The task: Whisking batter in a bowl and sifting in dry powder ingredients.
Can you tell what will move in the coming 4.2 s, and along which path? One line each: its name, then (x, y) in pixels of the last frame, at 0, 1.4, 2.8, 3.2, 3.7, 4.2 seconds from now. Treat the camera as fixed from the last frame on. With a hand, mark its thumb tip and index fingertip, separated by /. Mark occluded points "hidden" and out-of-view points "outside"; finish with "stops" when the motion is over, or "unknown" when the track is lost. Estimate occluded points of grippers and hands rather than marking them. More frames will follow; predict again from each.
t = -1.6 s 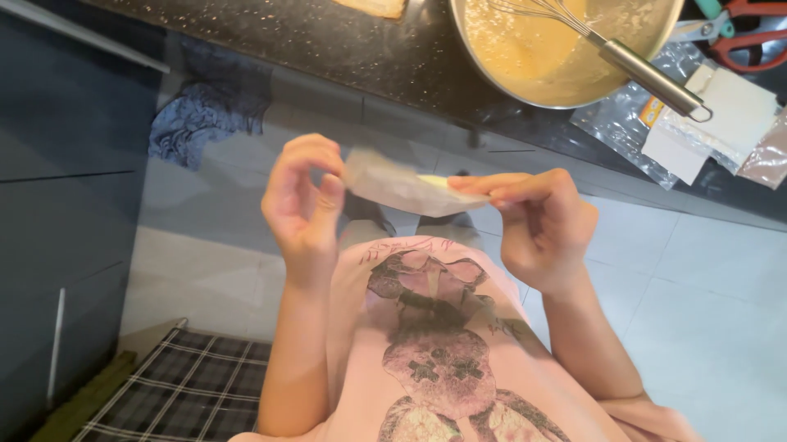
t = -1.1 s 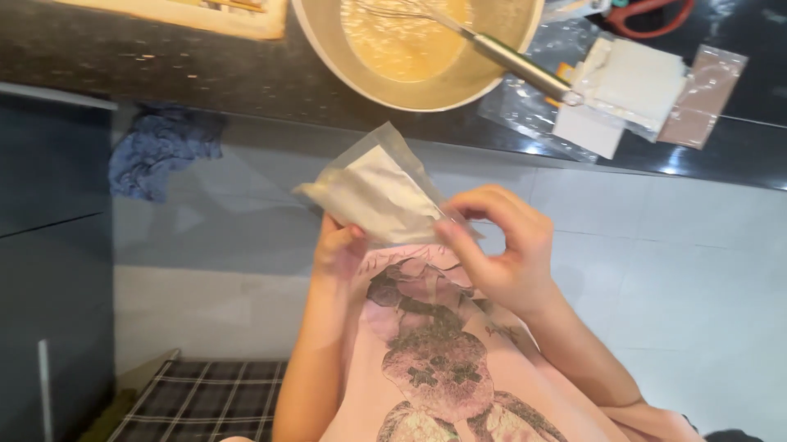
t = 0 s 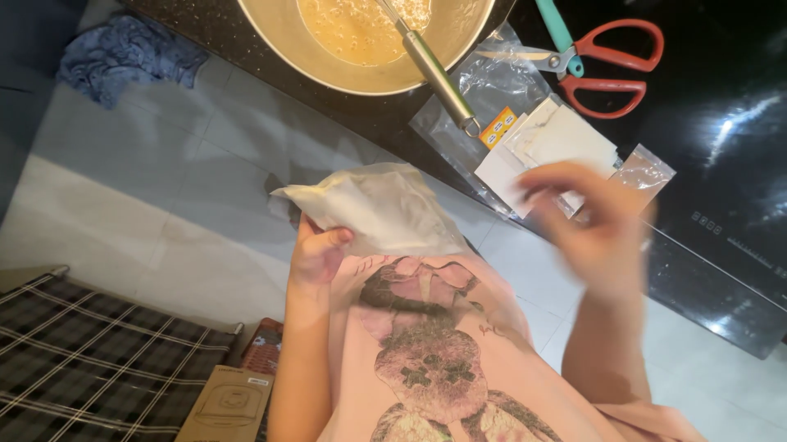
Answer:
clear plastic flour bag: (375, 211) (414, 146) (433, 153) (448, 166) stops
red-handled scissors: (568, 61) (535, 229) (575, 200) (572, 201) stops
left hand: (349, 236)/(343, 188) (382, 178)/(391, 148) (413, 186)/(409, 151) (428, 195)/(421, 154) (427, 195)/(421, 156) (430, 196)/(428, 157)
right hand: (537, 198)/(530, 180) (541, 281)/(517, 214) (575, 261)/(579, 199) (563, 274)/(567, 185) (567, 275)/(569, 195) (569, 278)/(568, 196)

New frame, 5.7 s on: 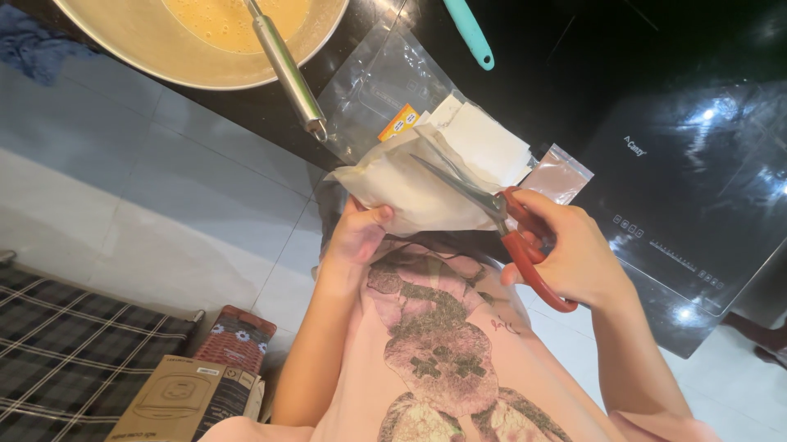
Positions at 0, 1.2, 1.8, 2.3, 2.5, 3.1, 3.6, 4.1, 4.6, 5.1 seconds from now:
clear plastic flour bag: (414, 184) (429, 198) (404, 201) (374, 210) (341, 228) (223, 102) (170, 61) (209, 85) (209, 67) (227, 35)
red-handled scissors: (502, 209) (502, 208) (508, 167) (467, 151) (474, 158) (512, 202) stops
orange plastic sieve: hidden hidden hidden hidden hidden outside outside outside outside (398, 71)
left hand: (390, 211)/(388, 170) (403, 214)/(408, 172) (377, 216)/(398, 181) (351, 231)/(368, 209) (321, 247)/(343, 223) (199, 158)/(189, 102) (126, 102)/(158, 60) (148, 101)/(190, 66) (148, 86)/(187, 50) (178, 75)/outside
right hand: (512, 246)/(503, 208) (494, 262)/(516, 233) (489, 210)/(495, 185) (460, 188)/(493, 157) (471, 190)/(498, 155) (423, 207)/(476, 156) (495, 127)/(490, 110) (477, 21)/outside (483, 12)/(506, 3) (413, 201)/(444, 166)

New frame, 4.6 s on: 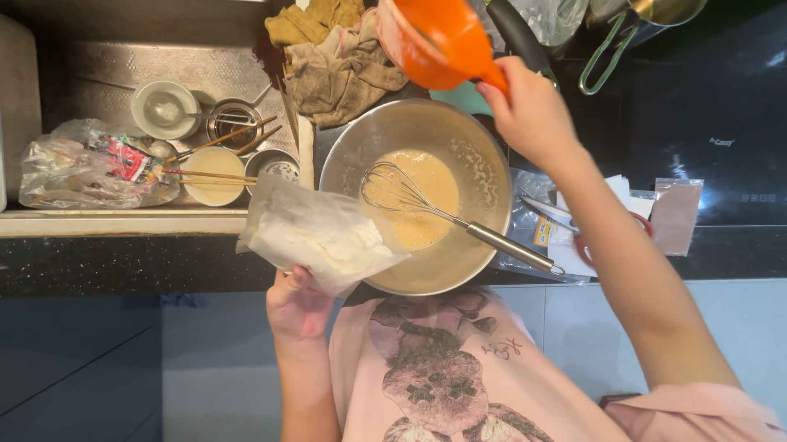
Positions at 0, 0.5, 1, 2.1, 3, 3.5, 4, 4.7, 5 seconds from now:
clear plastic flour bag: (320, 236) (330, 223) (379, 213) (420, 198) (444, 196) (476, 186) (492, 184) (483, 190) (473, 187)
orange plastic sieve: (437, 39) (447, 201) (438, 205) (439, 206) (448, 198) (447, 199) stops
left hand: (295, 270)/(302, 231) (317, 264)/(279, 216) (369, 236)/(351, 201) (415, 232)/(404, 180) (420, 194)/(427, 184) (452, 190)/(453, 183) (468, 195)/(470, 187) (447, 196)/(450, 192) (443, 198)/(441, 195)
right hand: (480, 88)/(495, 70) (502, 258)/(513, 218) (484, 263)/(498, 226) stops

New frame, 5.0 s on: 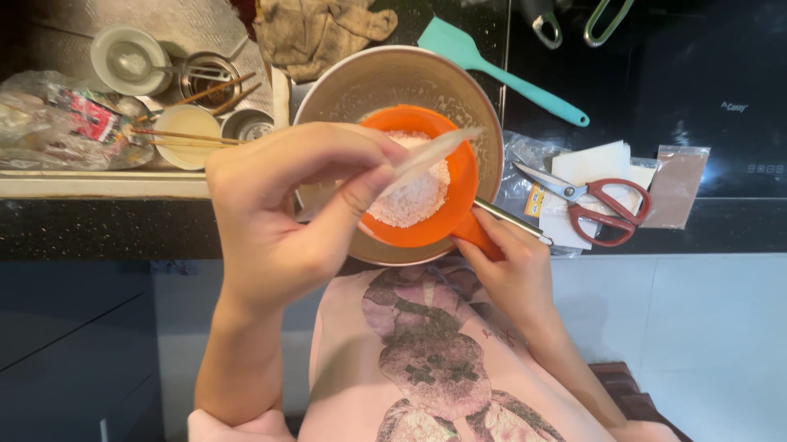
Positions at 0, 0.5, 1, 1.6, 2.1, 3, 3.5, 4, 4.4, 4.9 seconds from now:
clear plastic flour bag: (421, 160) (440, 164) (475, 156) (442, 148) (417, 143) (365, 180) (347, 172) (343, 181) (334, 184) (349, 186)
orange plastic sieve: (408, 176) (410, 175) (414, 182) (414, 171) (406, 170) (400, 167) stops
left hand: (389, 172)/(385, 168) (421, 173)/(421, 166) (458, 157)/(460, 149) (427, 148)/(431, 144) (377, 139)/(383, 134) (288, 184)/(276, 180) (259, 198)/(242, 195) (254, 241)/(229, 230) (243, 248)/(219, 241) (268, 237)/(243, 231)
right hand: (458, 242)/(476, 205) (457, 236)/(476, 204) (456, 236)/(475, 201) (456, 232)/(476, 198) (449, 233)/(469, 197) (447, 233)/(467, 198) stops

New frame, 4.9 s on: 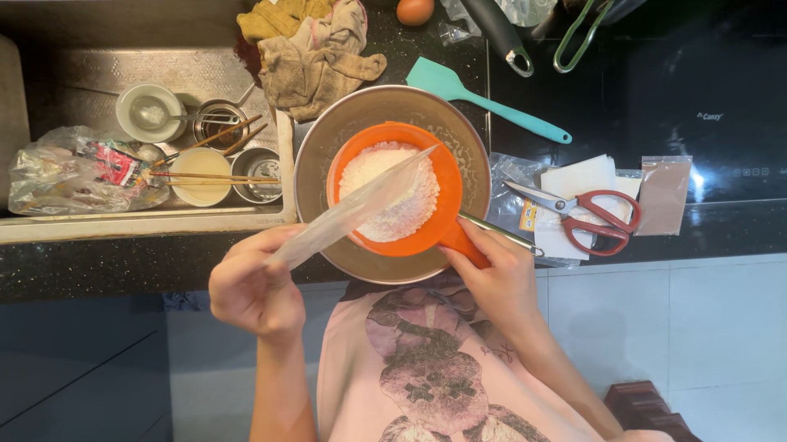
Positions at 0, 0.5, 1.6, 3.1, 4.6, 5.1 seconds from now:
clear plastic flour bag: (350, 211) (352, 211) (344, 215) (420, 183) (371, 108) (536, 151)
left hand: (276, 262)/(253, 258) (285, 261)/(274, 252) (276, 257)/(259, 256) (369, 172)/(369, 170) (271, 43)/(262, 44) (502, 52)/(500, 56)
right hand: (445, 250)/(461, 214) (442, 250)/(459, 212) (443, 251)/(461, 214) (441, 254)/(458, 217) (436, 257)/(454, 223) (439, 264)/(458, 235)

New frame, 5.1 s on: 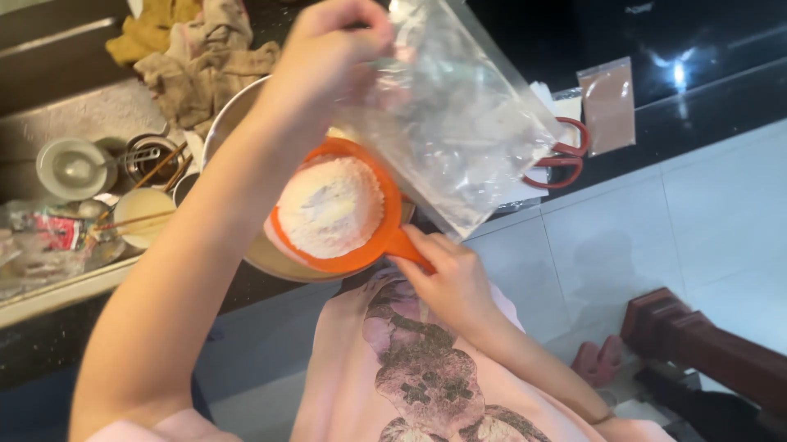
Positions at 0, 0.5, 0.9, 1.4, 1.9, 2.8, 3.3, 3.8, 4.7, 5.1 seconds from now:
clear plastic flour bag: (449, 123) (493, 146) (492, 161) stops
orange plastic sieve: (334, 206) (328, 215) (327, 212) (327, 199) (340, 177) (334, 181) (331, 182) (338, 177) stops
left hand: (384, 24)/(385, 29) (497, 81)/(495, 83) (513, 90)/(493, 66) (161, 260)/(116, 214) (211, 247)/(190, 194) (225, 225)/(232, 166) (213, 232)/(223, 170) (199, 236)/(201, 180) (212, 231)/(216, 174) (198, 238)/(191, 183)
right hand: (396, 258)/(407, 224) (388, 263)/(396, 230) (389, 267)/(393, 231) (390, 266)/(394, 238) (392, 249)/(383, 228) (389, 252)/(380, 233) (389, 250)/(380, 237) (385, 251)/(377, 231) (393, 245)/(387, 231) (386, 252)/(380, 223)

